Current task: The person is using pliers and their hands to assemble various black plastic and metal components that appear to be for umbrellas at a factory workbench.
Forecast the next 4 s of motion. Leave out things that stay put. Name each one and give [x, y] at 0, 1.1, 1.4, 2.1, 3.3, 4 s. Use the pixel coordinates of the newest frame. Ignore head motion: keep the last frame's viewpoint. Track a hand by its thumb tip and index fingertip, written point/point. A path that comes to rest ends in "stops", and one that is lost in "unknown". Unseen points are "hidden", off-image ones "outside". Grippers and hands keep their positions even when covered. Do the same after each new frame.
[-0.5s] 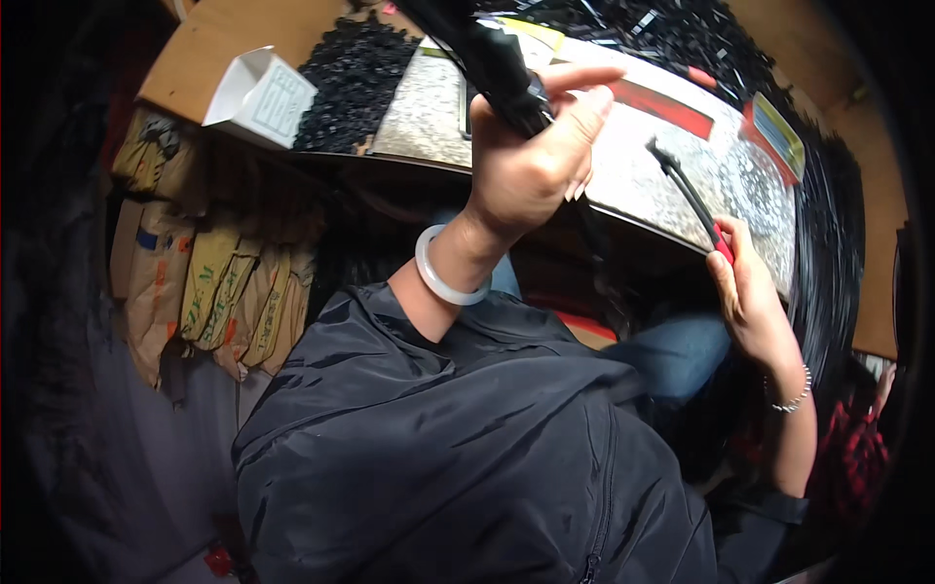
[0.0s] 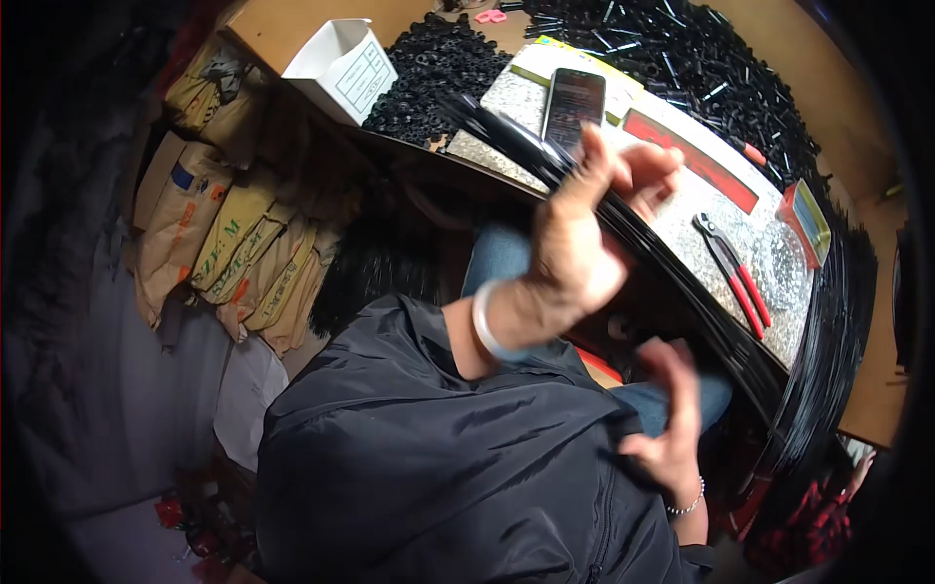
bundle of black umbrella ribs: [628, 234] [710, 319] [711, 321] [714, 319] [713, 314] [739, 320]
round black plastic umbrella notch: hidden hidden hidden [816, 253] [818, 258] [806, 271]
left hand: [580, 131]/[619, 177] [448, 83]/[435, 82] [709, 86]/[719, 68] [813, 232]/[827, 232] [811, 248]/[828, 236] [790, 295]/[815, 262]
right hand: [612, 431]/[666, 356] [689, 325]/[675, 318] [687, 335]/[674, 327] [696, 335]/[680, 327] [694, 331]/[675, 315] [699, 338]/[681, 316]

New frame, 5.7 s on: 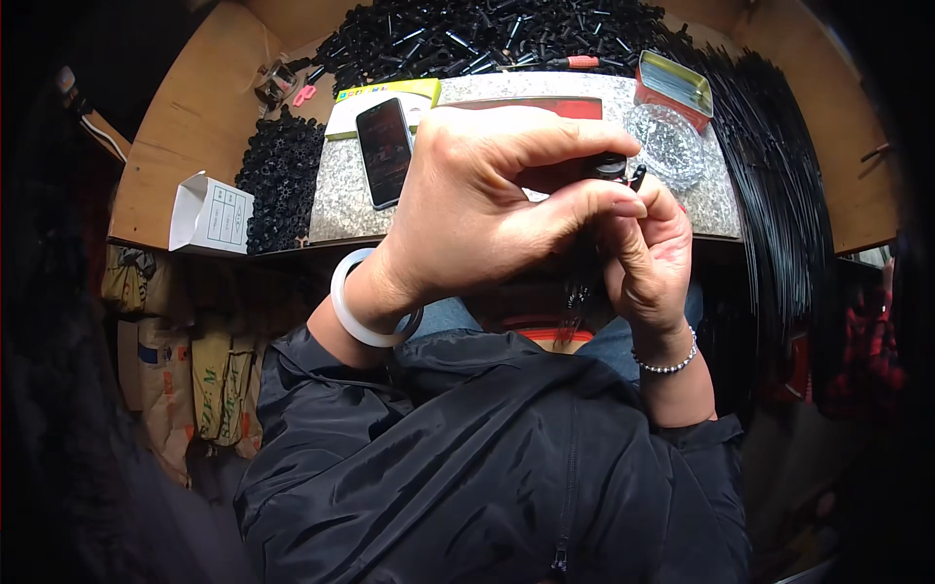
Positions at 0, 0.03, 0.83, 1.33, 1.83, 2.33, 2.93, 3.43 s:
bundle of black umbrella ribs: [596, 254] [596, 254] [592, 263] [589, 258] [586, 256] [583, 235] [550, 219] [528, 245]
round black plastic umbrella notch: [608, 165] [607, 165] [613, 189] [609, 178] [599, 174] [597, 155] [551, 184] [531, 221]
left hand: [607, 193]/[623, 143] [606, 190]/[622, 141] [605, 235]/[636, 169] [608, 217]/[628, 153] [593, 207]/[616, 150] [603, 187]/[625, 106] [636, 208]/[638, 193] [565, 196]/[582, 182]
right hand: [623, 216]/[614, 212] [619, 214]/[612, 212] [635, 240]/[547, 228] [609, 235]/[560, 247] [611, 228]/[557, 235] [583, 217]/[555, 209] [530, 243]/[522, 225] [555, 229]/[567, 214]

